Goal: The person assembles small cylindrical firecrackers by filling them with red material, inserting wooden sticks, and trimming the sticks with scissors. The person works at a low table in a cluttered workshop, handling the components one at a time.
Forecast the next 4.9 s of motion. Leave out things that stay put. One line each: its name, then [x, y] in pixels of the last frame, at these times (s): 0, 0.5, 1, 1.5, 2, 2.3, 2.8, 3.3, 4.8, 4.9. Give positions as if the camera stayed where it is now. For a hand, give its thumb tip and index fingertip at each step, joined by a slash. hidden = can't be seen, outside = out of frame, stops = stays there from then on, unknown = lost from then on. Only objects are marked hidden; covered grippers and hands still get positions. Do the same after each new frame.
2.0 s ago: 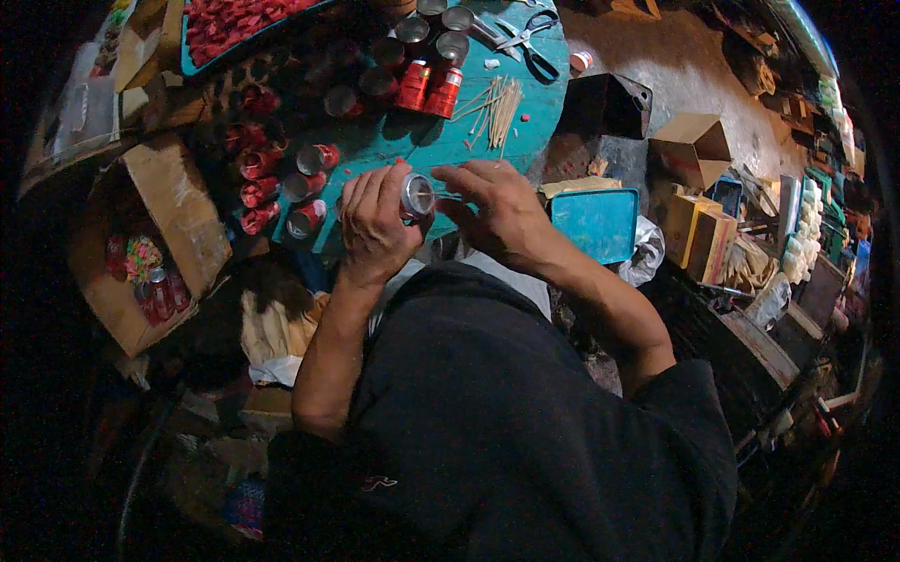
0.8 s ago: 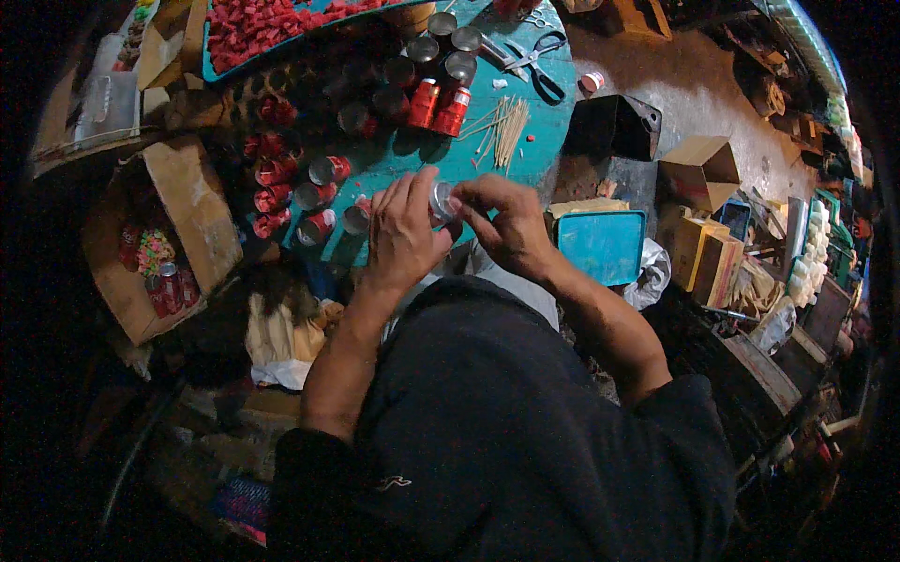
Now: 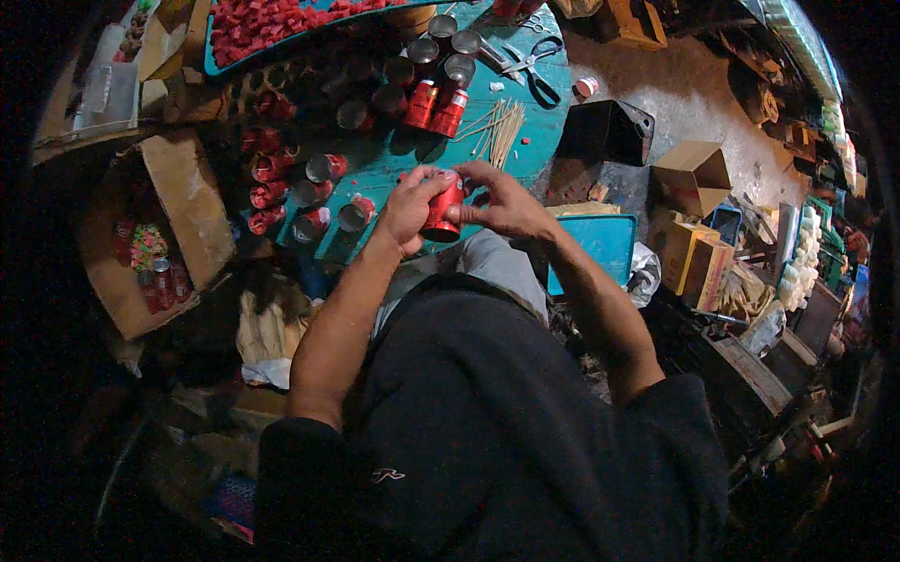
red cylindrical can: [443, 209] [437, 192] [438, 172] [431, 168] stops
handful of red chunks: hidden hidden hidden hidden outside outside hidden hidden [456, 158] [459, 155]
left hand: [446, 172]/[448, 173] [412, 186]/[417, 179] [424, 188]/[415, 166] [371, 92]/[347, 86] [355, 40]/[344, 44] [354, 33]/[343, 39] [369, 118]/[354, 107] [413, 206]/[404, 186] [429, 185]/[436, 175] [429, 182]/[436, 171]
right hand: [448, 213]/[448, 176] [440, 191]/[438, 186] [452, 174]/[461, 162] outside outside outside outside outside [466, 132]/[457, 138] [466, 130]/[457, 138]

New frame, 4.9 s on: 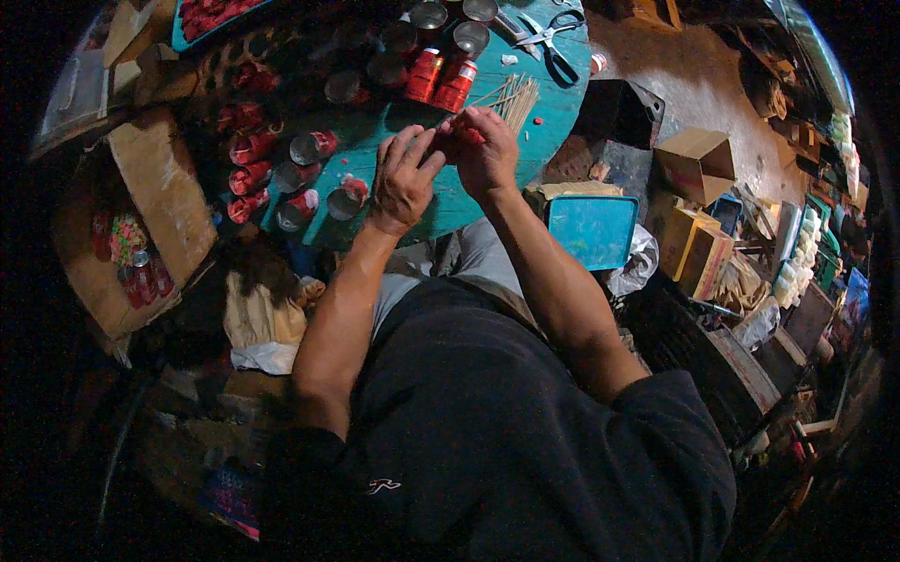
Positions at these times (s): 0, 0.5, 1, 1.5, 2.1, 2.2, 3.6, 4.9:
red cylindrical can: [440, 146] [445, 152] [435, 181] [436, 178] [443, 187] [442, 182] [448, 177] [447, 174]
handful of red chunks: [465, 135] [470, 143] [463, 173] [459, 174] hidden hidden hidden hidden
handful of red chunks: hidden hidden hidden hidden hidden hidden outside [486, 165]
left hand: [430, 163]/[439, 151] [427, 166]/[438, 155] [418, 188]/[424, 177] [426, 186]/[426, 180] [440, 204]/[441, 197] [440, 201]/[441, 195] [447, 188]/[450, 175] [442, 183]/[445, 173]
right hand: [475, 108]/[465, 116] [479, 116]/[470, 123] [472, 144]/[462, 152] [469, 151]/[450, 159] [459, 76]/[461, 61] [444, 39]/[454, 21] outside [498, 143]/[489, 145]

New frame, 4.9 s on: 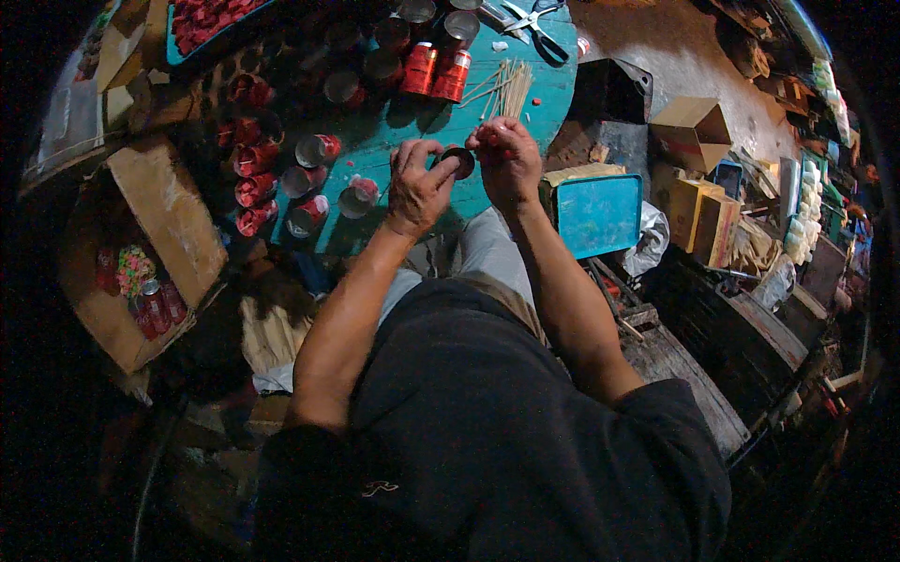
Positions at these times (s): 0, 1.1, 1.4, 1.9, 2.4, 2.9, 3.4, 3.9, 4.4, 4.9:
red cylindrical can: [456, 163] [449, 164] [455, 161] [454, 159] [451, 160] [458, 164] outside outside stops
red cylindrical can: [460, 28] [460, 28] [460, 28] [460, 28] [460, 28] [460, 28] [460, 28] [460, 28] [431, 147] [444, 166]
handful of red chunks: [492, 149] [452, 167] [454, 164] [460, 161] [453, 163] [459, 166] outside outside stops
left hand: [451, 173]/[453, 162] [448, 151]/[446, 143] [448, 151]/[446, 144] [450, 165]/[447, 157] [448, 185]/[426, 149] [444, 159]/[437, 152] [475, 154]/[465, 140] [466, 84]/[454, 58] [400, 156]/[405, 162] [452, 184]/[436, 146]
right hand: [502, 124]/[493, 128] [460, 176]/[457, 157] [459, 182]/[461, 158] [469, 169]/[464, 151] [487, 175]/[477, 146] [457, 182]/[460, 143] [518, 10]/outside [523, 70]/[525, 59] [488, 92]/[484, 90] [500, 84]/[494, 77]

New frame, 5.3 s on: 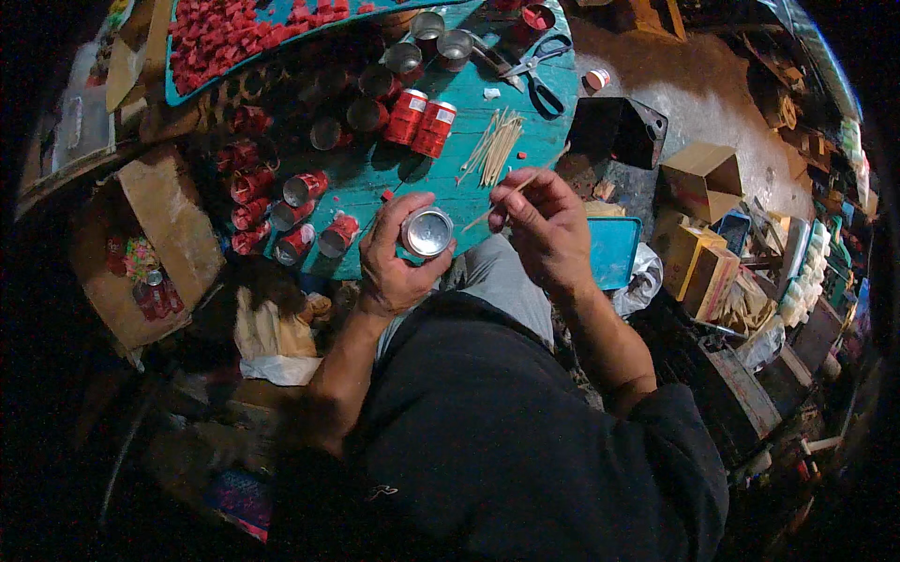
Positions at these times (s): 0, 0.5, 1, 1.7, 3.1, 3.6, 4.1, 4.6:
red cylindrical can: [426, 233] [447, 255] [451, 228] [433, 230] [391, 261] [397, 264] [413, 264] [391, 248]
dark-handled scissors: [529, 66] [529, 66] [529, 66] [529, 66] [473, 268] [459, 263] [472, 261] [522, 106]
thin wooden stick: [512, 194] [533, 189] [456, 151] [422, 146] [419, 176] [415, 180] [411, 199] [417, 162]
left hand: [446, 243]/[425, 196] [456, 260]/[450, 214] [449, 242]/[444, 196] [452, 242]/[433, 197] [402, 271]/[397, 221] [390, 252]/[397, 225] [404, 291]/[416, 248] [418, 256]/[401, 212]
right hand: [509, 197]/[507, 180] [499, 203]/[499, 193] [457, 224]/[452, 213] [507, 129]/[513, 120] [504, 278]/[485, 249] [484, 282]/[490, 276] [500, 284]/[501, 258] [523, 115]/[534, 121]

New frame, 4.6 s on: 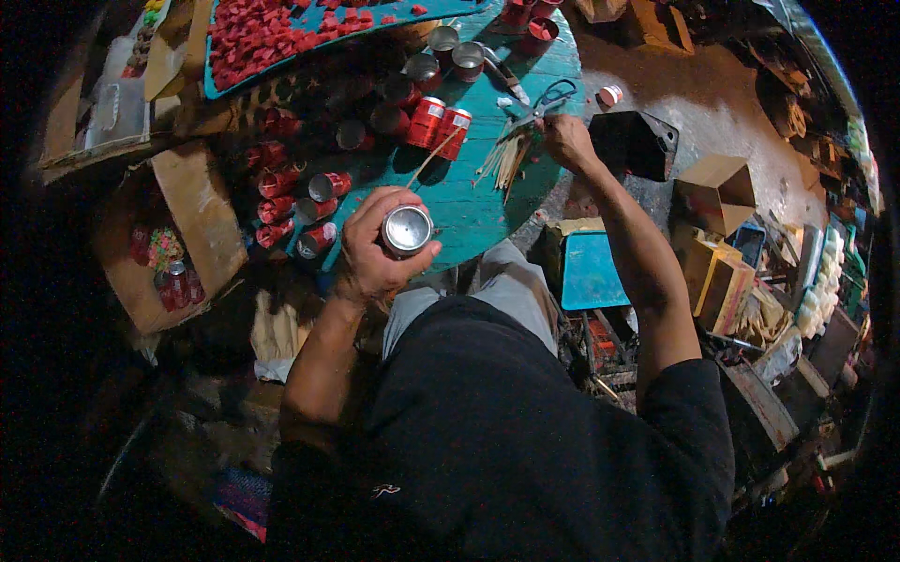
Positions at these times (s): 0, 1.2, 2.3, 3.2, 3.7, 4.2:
red cylindrical can: [406, 230] [422, 281] [396, 262] [410, 269] [416, 269] [423, 266]
dark-handled scissors: [534, 117] [520, 99] stops
thin wooden stick: [433, 156] [457, 202] [417, 272] hidden hidden hidden
left hand: [432, 244]/[418, 201] [445, 294]/[436, 250] [408, 258]/[390, 221] [413, 263]/[406, 230] [418, 264]/[414, 233] [424, 263]/[420, 231]
right hand: [535, 124]/[546, 130] [476, 183]/[459, 176] [453, 312]/[430, 264] [440, 300]/[423, 264] [440, 297]/[429, 266] [451, 294]/[438, 270]

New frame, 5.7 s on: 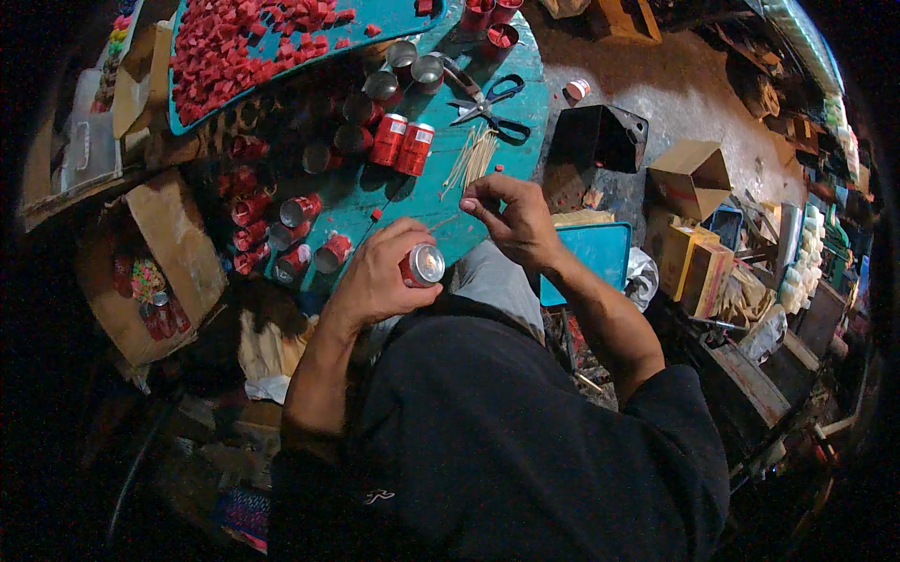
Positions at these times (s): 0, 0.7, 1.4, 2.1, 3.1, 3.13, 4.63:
red cylindrical can: [422, 266] [388, 242] [361, 256] [366, 277] [385, 297] [382, 300] [384, 256]
dark-handled scissors: [482, 107] [496, 107] [484, 227] [412, 273] [434, 294] [432, 296] [465, 123]
thin wooden stick: [447, 221] [388, 191] [365, 189] [383, 206] [431, 190] [429, 189] [415, 177]
left hand: [435, 286]/[429, 243] [412, 250]/[387, 217] [380, 261]/[353, 221] [362, 269]/[353, 246] [389, 327]/[394, 287] [386, 334]/[393, 296] [408, 282]/[403, 230]
right hand: [463, 203]/[468, 200] [504, 124]/[509, 112] [475, 237]/[477, 229] [423, 287]/[450, 272] [451, 303]/[451, 282] [452, 305]/[447, 283] [446, 173]/[444, 156]

